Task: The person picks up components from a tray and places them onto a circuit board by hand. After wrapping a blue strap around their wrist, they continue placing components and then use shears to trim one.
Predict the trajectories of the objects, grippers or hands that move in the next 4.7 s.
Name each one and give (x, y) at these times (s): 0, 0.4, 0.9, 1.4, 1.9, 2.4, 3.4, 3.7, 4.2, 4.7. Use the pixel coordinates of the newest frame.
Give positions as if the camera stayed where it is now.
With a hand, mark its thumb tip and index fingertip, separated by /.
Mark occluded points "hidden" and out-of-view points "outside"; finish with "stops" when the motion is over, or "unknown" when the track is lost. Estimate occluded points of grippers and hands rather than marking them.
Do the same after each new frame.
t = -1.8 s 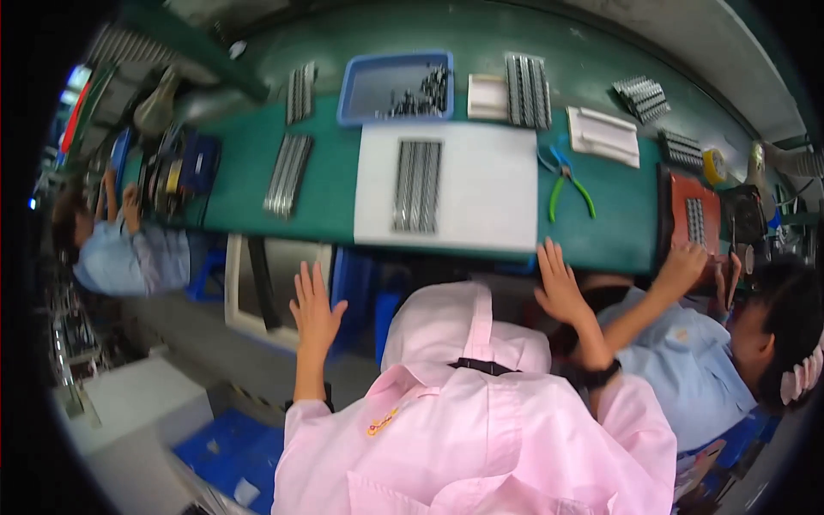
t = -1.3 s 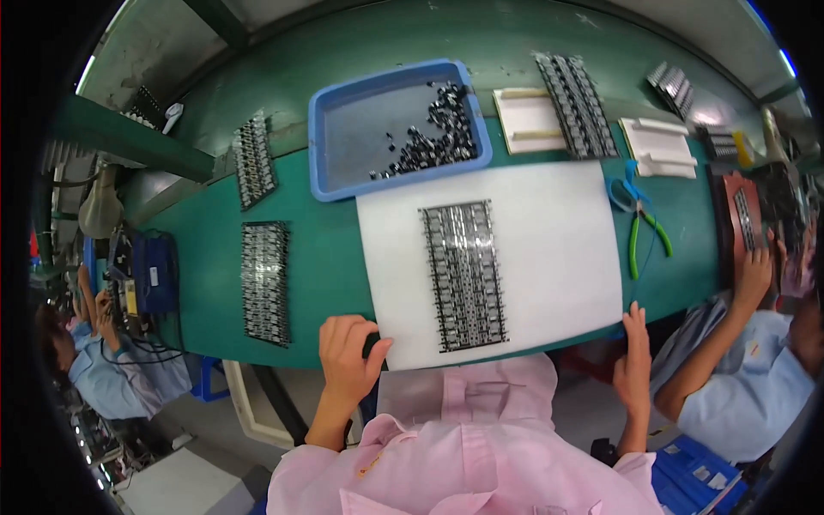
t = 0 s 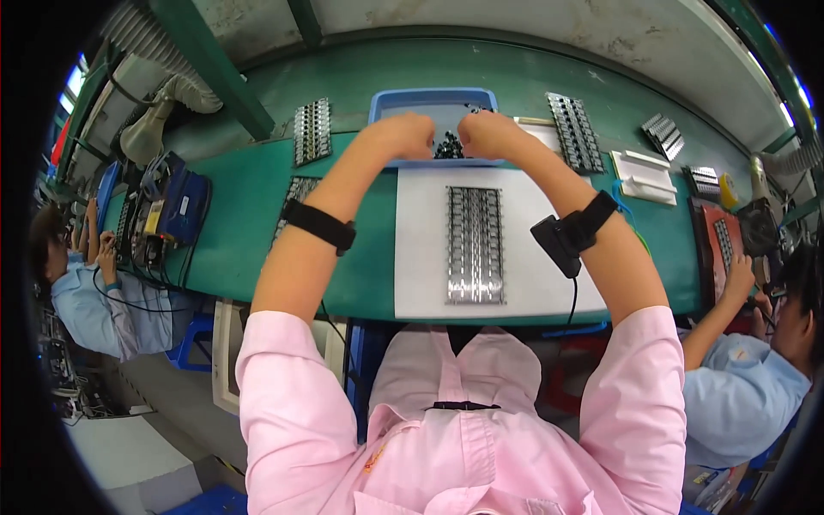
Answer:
small black component: hidden hidden hidden hidden (442, 264) (455, 232) (452, 234) (448, 239) (441, 244) (437, 241)
small black component: hidden hidden hidden hidden (527, 271) (526, 241) (524, 248) (521, 256) (487, 273) (481, 270)
left hand: (424, 158)/(422, 149) (446, 132)/(446, 126) (438, 130)/(433, 128) (439, 141)/(432, 140) (438, 266)/(440, 264) (453, 233)/(457, 229) (448, 237)/(449, 232) (443, 243)/(444, 237) (437, 247)/(437, 243) (432, 243)/(432, 239)
right hand: (467, 146)/(464, 143) (465, 125)/(464, 121) (481, 130)/(484, 133) (537, 206)/(531, 206) (528, 273)/(523, 267) (529, 244)/(525, 237) (530, 254)/(530, 246) (526, 260)/(527, 252) (493, 276)/(492, 268) (487, 271)/(488, 265)

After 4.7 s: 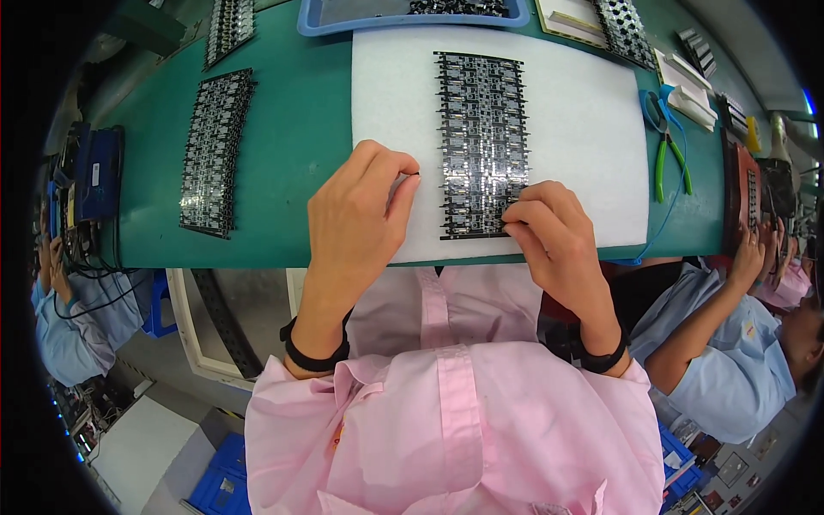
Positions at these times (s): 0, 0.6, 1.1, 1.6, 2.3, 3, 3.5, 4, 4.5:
small black component: (417, 174) (418, 193) (418, 193) (418, 193) (418, 193) (417, 178) (414, 182) (452, 202) (541, 233)
small black component: (503, 224) (528, 264) (514, 274) (534, 241) (525, 224) (506, 223) (499, 225) (514, 225) (580, 216)
left hand: (408, 179)/(407, 172) (500, 264)/(517, 257) (488, 280)/(491, 279) (316, 303)/(312, 310) (381, 257)/(372, 253) (417, 187)/(414, 175) (407, 187)/(407, 178) (436, 204)/(442, 191) (522, 235)/(544, 223)
right hand: (514, 224)/(517, 217) (535, 267)/(540, 257) (515, 283)/(522, 272) (541, 242)/(546, 238) (533, 226)/(532, 220) (516, 226)/(514, 217) (510, 228)/(508, 219) (535, 232)/(524, 221) (588, 220)/(589, 212)

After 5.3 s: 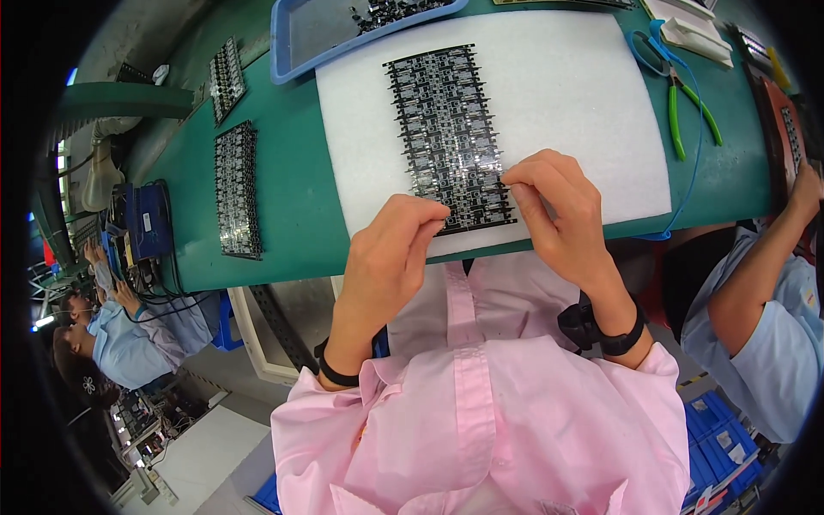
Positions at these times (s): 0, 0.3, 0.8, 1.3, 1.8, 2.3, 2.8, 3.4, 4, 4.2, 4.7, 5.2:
small black component: (445, 219) (458, 221) (468, 216) (474, 212) hidden hidden hidden hidden hidden hidden hidden hidden
small black component: hidden hidden hidden hidden hidden hidden hidden hidden (400, 242) (421, 232) (454, 207) (455, 202)
small black component: hidden hidden hidden hidden hidden hidden hidden hidden (499, 215) (503, 205) (511, 191) (515, 188)
left hand: (432, 223)/(443, 210) (447, 224)/(453, 215) (456, 218)/(461, 211) (461, 217)/(464, 211) (335, 154)/(331, 139) (336, 42)/(336, 28) (328, 8)/(330, 2) (292, 96)/(305, 82) (383, 248)/(397, 235) (410, 233)/(420, 226) (441, 211)/(444, 202) (446, 207)/(448, 198)

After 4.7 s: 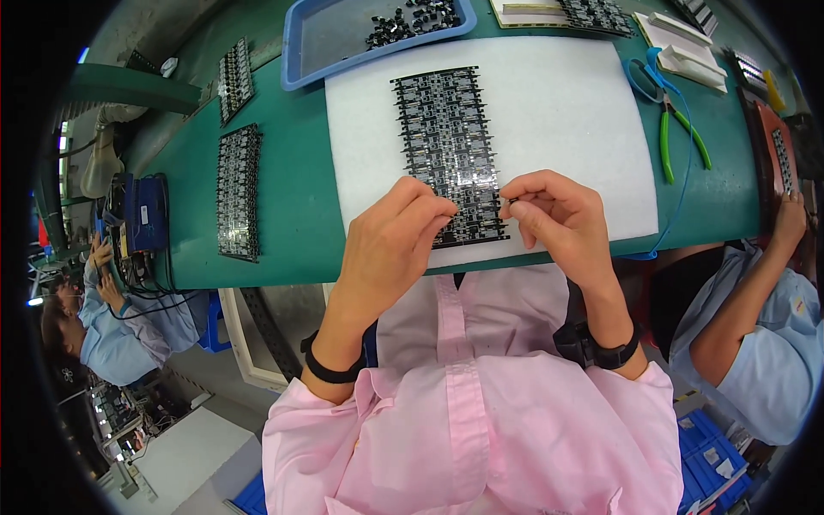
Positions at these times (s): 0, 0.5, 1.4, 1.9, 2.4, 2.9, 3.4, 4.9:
small black component: (453, 215) (454, 211) (401, 207) (385, 213) (392, 213) hidden hidden hidden
small black component: (507, 202) (511, 200) (452, 204) (436, 210) (438, 212) hidden hidden hidden
left hand: (441, 219)/(445, 210) (446, 215)/(448, 207) (396, 212)/(392, 203) (378, 214)/(377, 207) (385, 217)/(382, 210) (402, 349)/(405, 341) (388, 414)/(382, 403) (351, 32)/(345, 25)
right hand: (512, 209)/(502, 197) (521, 204)/(509, 192) (468, 209)/(458, 199) (448, 212)/(438, 204) (451, 214)/(442, 206) (470, 347)/(463, 339) (458, 430)/(459, 430) (365, 19)/(364, 14)

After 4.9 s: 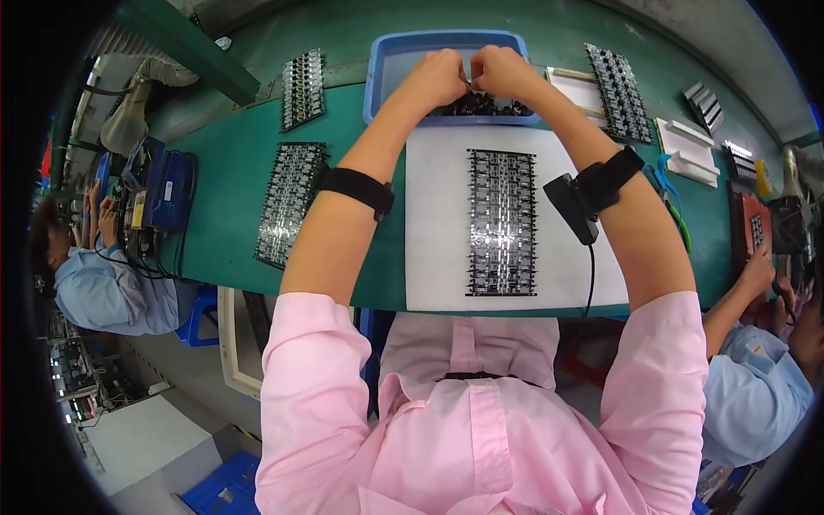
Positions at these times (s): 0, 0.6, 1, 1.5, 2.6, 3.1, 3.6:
small black component: hidden hidden (500, 302) (507, 274) (498, 266) (504, 265) (525, 260)
small black component: hidden hidden (557, 293) (549, 264) (514, 264) (520, 264) (538, 260)
left hand: (462, 91)/(455, 80) (472, 148)/(477, 147) (490, 304)/(499, 297) (501, 274)/(512, 267) (491, 266)/(493, 263) (497, 266)/(499, 263) (518, 260)/(520, 257)
right hand: (476, 84)/(472, 77) (524, 104)/(518, 106) (560, 295)/(552, 289) (552, 267)/(546, 258) (522, 264)/(521, 261) (526, 269)/(527, 263) (542, 262)/(544, 258)

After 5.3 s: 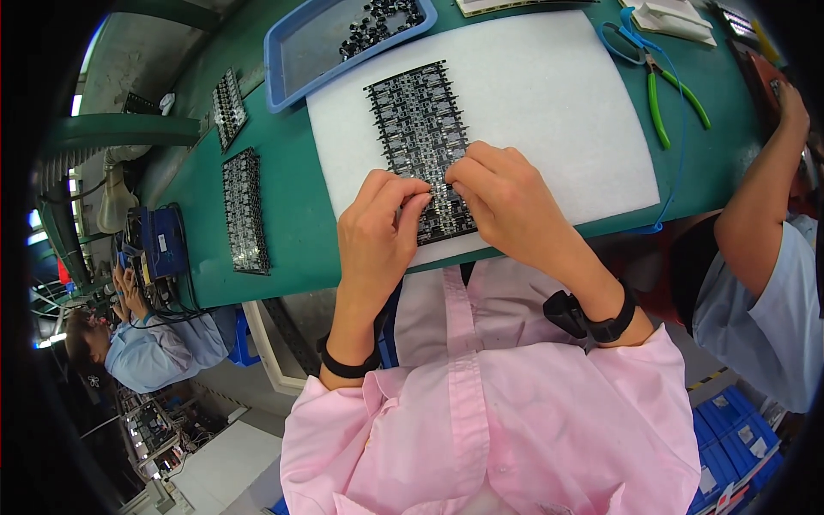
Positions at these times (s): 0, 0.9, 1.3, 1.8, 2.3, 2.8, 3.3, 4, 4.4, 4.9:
small black component: (430, 192) (435, 190) (437, 187) (443, 181) hidden hidden hidden hidden hidden hidden
small black component: hidden hidden hidden hidden hidden hidden hidden (372, 241) (387, 220) (378, 206)
small black component: hidden hidden hidden hidden hidden hidden hidden (417, 248) (422, 217) (417, 196)
left hand: (423, 195)/(422, 189) (425, 194)/(426, 187) (427, 191)/(429, 184) (435, 186)/(434, 179) (329, 193)/(325, 175) (328, 61)/(325, 56) (308, 64)/(305, 67) (364, 245)/(375, 232) (380, 224)/(381, 209) (375, 211)/(379, 200)

